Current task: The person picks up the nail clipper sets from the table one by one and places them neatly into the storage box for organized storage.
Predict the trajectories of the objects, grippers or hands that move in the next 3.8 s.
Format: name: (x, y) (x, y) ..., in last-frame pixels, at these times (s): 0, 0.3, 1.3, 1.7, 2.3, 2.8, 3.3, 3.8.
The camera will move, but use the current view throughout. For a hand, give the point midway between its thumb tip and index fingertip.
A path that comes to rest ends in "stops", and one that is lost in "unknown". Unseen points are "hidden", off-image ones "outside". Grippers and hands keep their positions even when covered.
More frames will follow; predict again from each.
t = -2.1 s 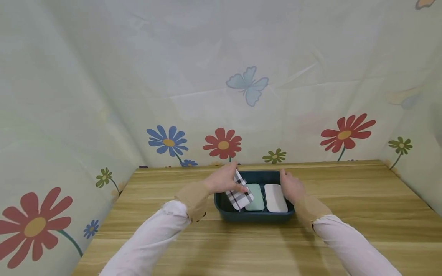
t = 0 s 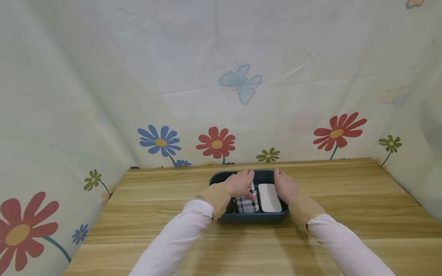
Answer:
left hand: (257, 186) (257, 188) (260, 184) (259, 184) (258, 185) (259, 188) (259, 197) (259, 195)

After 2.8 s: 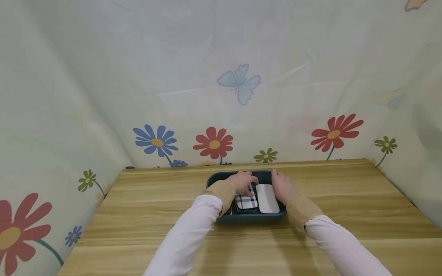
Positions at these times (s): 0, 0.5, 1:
left hand: (257, 189) (257, 198) (257, 196)

